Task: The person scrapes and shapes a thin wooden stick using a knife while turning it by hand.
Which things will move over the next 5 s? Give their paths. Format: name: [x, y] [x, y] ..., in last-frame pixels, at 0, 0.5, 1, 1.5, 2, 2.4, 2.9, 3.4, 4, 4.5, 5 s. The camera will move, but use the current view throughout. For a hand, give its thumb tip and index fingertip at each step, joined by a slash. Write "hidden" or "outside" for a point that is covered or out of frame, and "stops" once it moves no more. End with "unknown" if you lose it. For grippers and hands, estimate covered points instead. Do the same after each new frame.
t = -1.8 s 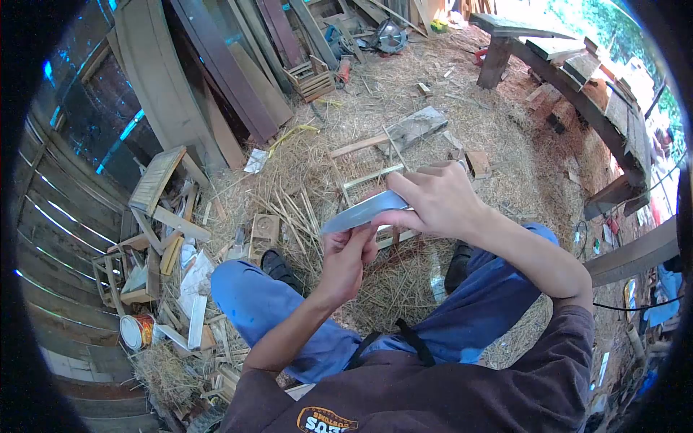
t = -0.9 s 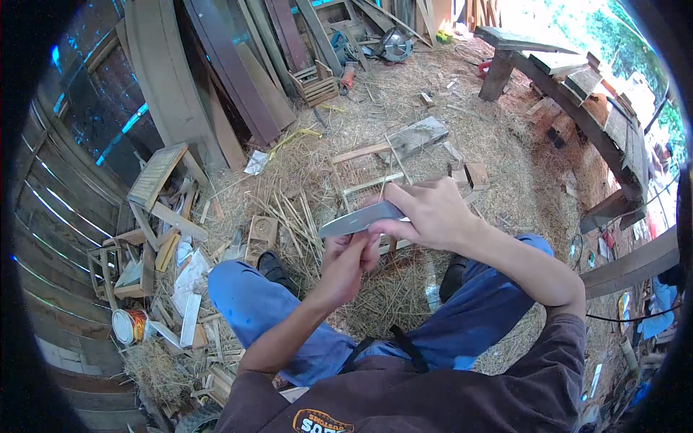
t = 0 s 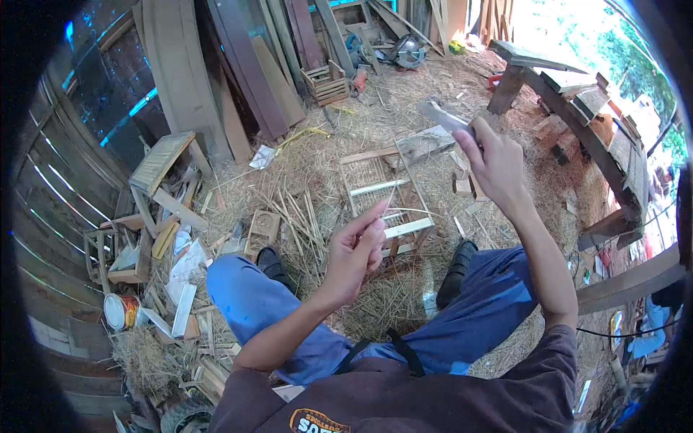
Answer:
knife with steel blade and dark handle: [459, 127] [405, 215] [450, 134] [410, 213] [448, 146] [409, 215] [411, 212] [408, 215] [453, 130] [400, 217] [449, 125]
thin wooden stick: [394, 186] [397, 202] [414, 203] [398, 210] [396, 191] [396, 203] [400, 203] [397, 204] [396, 190] [393, 199] [412, 211]
left hand: [381, 225]/[382, 199] [387, 227]/[389, 202] [397, 239]/[406, 213] [385, 231]/[391, 207] [381, 226]/[385, 200] [388, 229]/[391, 207] [386, 229]/[392, 208] [386, 234]/[389, 207] [381, 226]/[392, 206] [379, 228]/[384, 206] [391, 243]/[401, 221]
right hand: [452, 135]/[471, 137] [396, 236]/[407, 204] [445, 147]/[459, 148] [401, 234]/[424, 204] [441, 157]/[458, 152] [400, 227]/[421, 201] [403, 230]/[422, 202] [400, 239]/[418, 206] [444, 140]/[464, 138] [388, 238]/[408, 208] [441, 136]/[464, 138]

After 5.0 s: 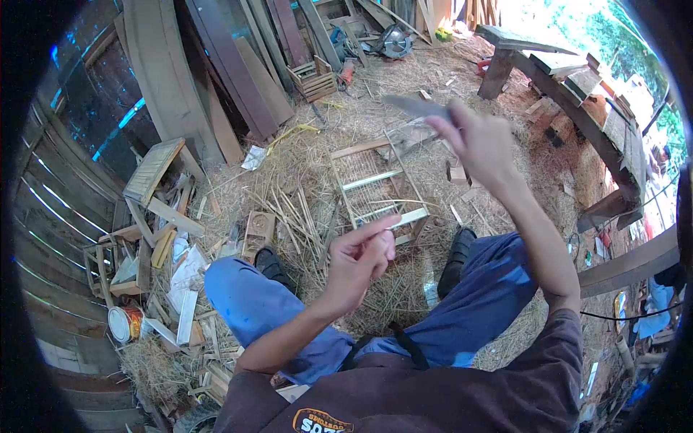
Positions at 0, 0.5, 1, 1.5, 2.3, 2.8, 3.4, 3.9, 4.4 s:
knife with steel blade and dark handle: [435, 113] [394, 207] [396, 186] [407, 169] [411, 162] [411, 199] [396, 189] [386, 199] [384, 211]
thin wooden stick: [402, 204] [387, 193] [372, 191] [362, 182] [390, 203] [382, 203] [329, 154] [307, 136] [355, 129]
left hand: [383, 237]/[392, 214] [374, 225]/[381, 217] [364, 214]/[372, 208] [355, 211]/[359, 188] [380, 214]/[384, 203] [370, 217]/[376, 207] [361, 199]/[365, 187] [356, 197]/[368, 194] [370, 217]/[377, 207]
right hand: [428, 124]/[452, 125] [383, 230]/[407, 199] [384, 207]/[411, 180] [399, 184]/[425, 167] [402, 178]/[414, 172] [392, 208]/[393, 208] [379, 198]/[376, 211] [370, 206]/[358, 211] [375, 229]/[385, 208]

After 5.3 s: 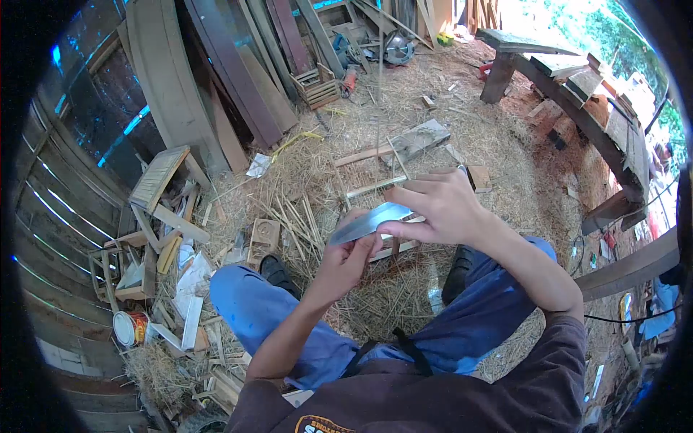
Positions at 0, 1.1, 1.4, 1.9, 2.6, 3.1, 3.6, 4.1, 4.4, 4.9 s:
knife with steel blade and dark handle: [392, 212] [399, 221] [399, 213] [421, 169] [409, 179] [387, 204] [394, 221] [392, 217] [392, 219] [405, 197]
thin wooden stick: [379, 124] [394, 165] [393, 161] [405, 167] [410, 140] [385, 142] [390, 148] [384, 154] [387, 159] [390, 145]
left hand: [374, 229]/[380, 222] [387, 245]/[393, 241] [384, 242]/[385, 236] [390, 245]/[393, 243] [396, 244]/[396, 242] [379, 230]/[389, 224] [376, 234]/[376, 220] [372, 230]/[375, 229] [375, 235]/[377, 233] [372, 233]/[370, 208]
right hand: [385, 230]/[401, 203] [397, 240]/[408, 216] [392, 229]/[407, 205] [411, 183]/[428, 165] [405, 190]/[398, 186] [385, 218]/[379, 204] [386, 240]/[397, 214] [382, 234]/[394, 208] [384, 232]/[398, 208] [398, 211]/[414, 189]

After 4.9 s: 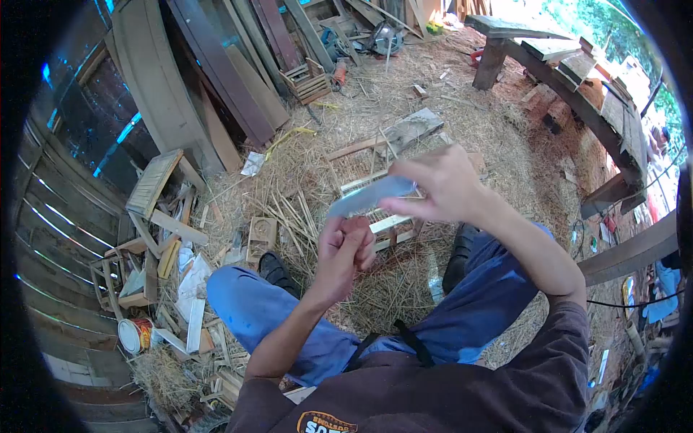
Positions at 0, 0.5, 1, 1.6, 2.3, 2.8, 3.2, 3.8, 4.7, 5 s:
knife with steel blade and dark handle: [394, 187] [391, 194] [390, 199] [387, 208] [388, 213] [405, 167] [409, 159] [395, 204] [397, 183] [391, 205]
thin wooden stick: [377, 135] [379, 144] [379, 146] [382, 142] [384, 154] [385, 157] [385, 155] [388, 163] [385, 160] [385, 166]
left hand: [363, 225]/[360, 200] [367, 227]/[375, 206] [361, 228]/[365, 198] [367, 226]/[373, 226] [367, 228]/[371, 200] [368, 223]/[378, 223] [368, 225]/[379, 217] [372, 233]/[382, 225] [367, 229]/[373, 198] [367, 231]/[375, 210]
right hand: [388, 202]/[403, 178] [385, 214]/[399, 189] [380, 215]/[402, 190] [375, 223]/[396, 196] [386, 220]/[399, 194] [391, 190]/[414, 167] [393, 186]/[413, 166] [387, 224]/[406, 196] [385, 204]/[409, 179] [385, 219]/[404, 192]

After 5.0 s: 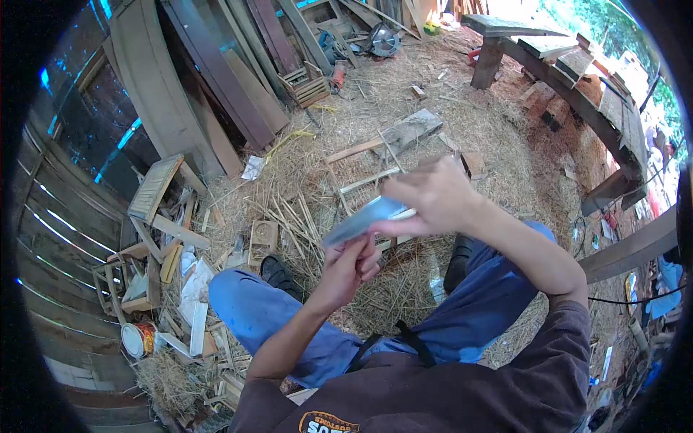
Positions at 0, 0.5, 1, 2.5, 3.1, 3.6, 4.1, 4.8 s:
knife with steel blade and dark handle: [388, 207] [398, 174] [392, 206] [382, 214] [418, 130] [389, 207] [388, 213] [382, 208]
left hand: [365, 233]/[373, 212] [363, 231]/[373, 208] [371, 234]/[378, 207] [361, 231]/[359, 202] [369, 237]/[375, 209] stops
right hand: [382, 220]/[401, 194] [384, 196]/[411, 171] [385, 220]/[403, 190] [371, 236]/[389, 211] [409, 145]/[427, 134] [383, 224]/[401, 196] [379, 234]/[398, 203] [376, 224]/[393, 197]

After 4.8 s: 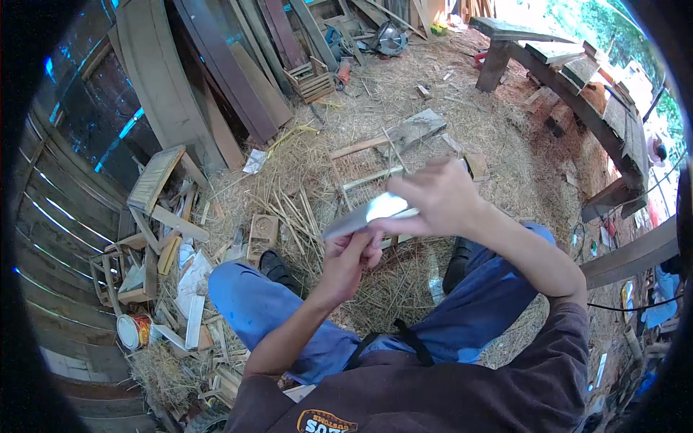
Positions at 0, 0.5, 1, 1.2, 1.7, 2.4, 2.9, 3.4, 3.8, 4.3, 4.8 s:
knife with steel blade and dark handle: [390, 205] [400, 194] [403, 193] [400, 199] [406, 180] [411, 165] [398, 208] [397, 201] [400, 186] [412, 164] [407, 168]
thin wooden stick: [383, 173] [387, 173] [389, 173] [386, 176] [380, 174] [384, 178] [390, 181] [387, 180] [389, 180] [386, 164] [386, 190]
left hand: [370, 227]/[379, 209] [369, 229]/[375, 202] [375, 226]/[379, 203] [373, 225]/[378, 202] [367, 216]/[376, 211] [371, 220]/[376, 201] [377, 227]/[382, 208] [368, 223]/[377, 213] [376, 225]/[386, 217] [373, 221]/[374, 193] [377, 221]/[378, 197]
right hand: [383, 221]/[401, 194] [391, 207]/[410, 183] [393, 216]/[414, 187] [392, 221]/[410, 190] [397, 201]/[420, 177] [397, 184]/[425, 164] [390, 220]/[410, 193] [387, 219]/[409, 192] [392, 208]/[413, 178] [399, 184]/[420, 159] [394, 177]/[396, 177]

